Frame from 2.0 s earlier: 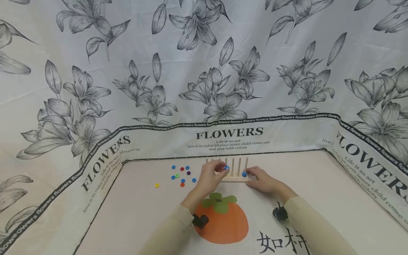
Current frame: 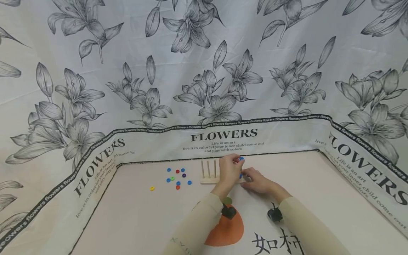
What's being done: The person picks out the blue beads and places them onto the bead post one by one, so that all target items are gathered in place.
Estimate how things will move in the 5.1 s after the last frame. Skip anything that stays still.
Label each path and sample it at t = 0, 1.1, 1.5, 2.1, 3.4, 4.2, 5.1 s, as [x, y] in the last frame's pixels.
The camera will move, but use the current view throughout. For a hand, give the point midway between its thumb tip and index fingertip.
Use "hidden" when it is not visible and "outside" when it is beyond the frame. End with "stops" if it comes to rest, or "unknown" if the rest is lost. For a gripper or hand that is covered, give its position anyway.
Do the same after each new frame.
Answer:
blue bead: [242, 159] [241, 163] [239, 168] [240, 173] stops
left hand: [248, 158] [248, 162] [248, 167] [247, 172] [187, 175] [174, 178] [176, 180]

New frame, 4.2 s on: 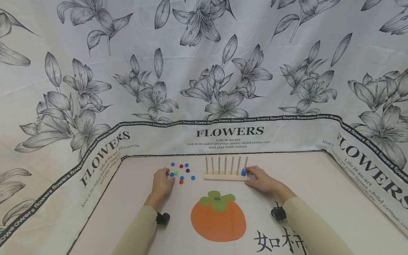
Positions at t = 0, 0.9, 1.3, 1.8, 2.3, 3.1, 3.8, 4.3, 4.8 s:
blue bead: [171, 175] [172, 175] [172, 174] [176, 170] [186, 170] [213, 170] [225, 166] [231, 164] [242, 162]
left hand: [178, 173] [180, 175] [179, 173] [184, 169] [194, 170] [222, 171] [233, 166] [239, 164] [249, 161]

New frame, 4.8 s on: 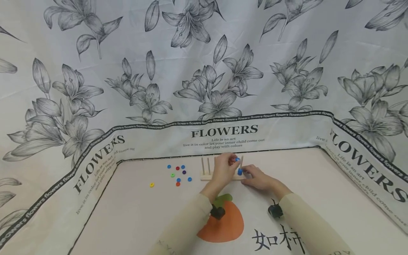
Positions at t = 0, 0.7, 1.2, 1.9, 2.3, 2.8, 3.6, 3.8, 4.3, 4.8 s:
blue bead: [238, 160] [242, 156] [242, 156] [242, 159] [241, 161] [240, 164] [240, 169] stops
left hand: [245, 159] [251, 156] [249, 155] [249, 159] [248, 161] [248, 164] [246, 169] [245, 169] [232, 171] [202, 171]

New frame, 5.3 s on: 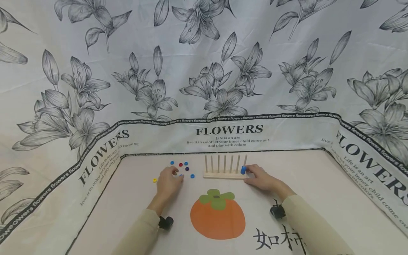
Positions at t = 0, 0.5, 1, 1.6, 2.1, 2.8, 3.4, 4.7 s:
blue bead: [180, 176] [180, 176] [180, 176] [179, 174] [180, 168] [192, 166] [208, 166] [242, 160]
left hand: [187, 173] [187, 175] [187, 175] [186, 173] [189, 167] [200, 166] [215, 165] [249, 162]

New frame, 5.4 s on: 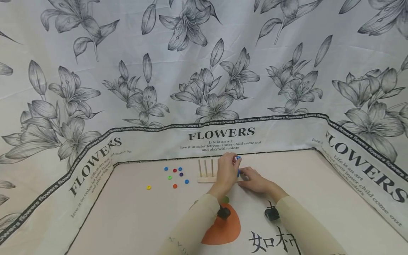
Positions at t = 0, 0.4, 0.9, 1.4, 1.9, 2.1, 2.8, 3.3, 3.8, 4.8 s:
blue bead: [238, 157] [239, 158] [239, 158] [238, 161] [237, 165] stops
left hand: [246, 157] [246, 157] [246, 158] [246, 161] [245, 165] [245, 166] [243, 168] [234, 172] [208, 173] [194, 180]

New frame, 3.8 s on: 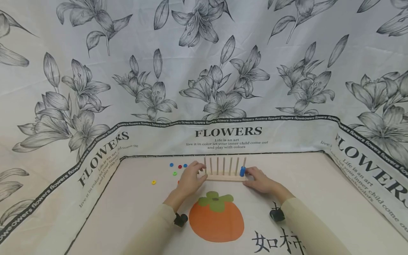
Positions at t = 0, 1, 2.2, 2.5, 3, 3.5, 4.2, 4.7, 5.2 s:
blue bead: [192, 178] [192, 178] [190, 174] [192, 172] [195, 172] [201, 175] [213, 174] [224, 171] [230, 167]
left hand: [213, 171] [199, 177] [198, 175] [199, 174] [203, 173] [209, 174] [222, 174] [232, 171] [238, 168]

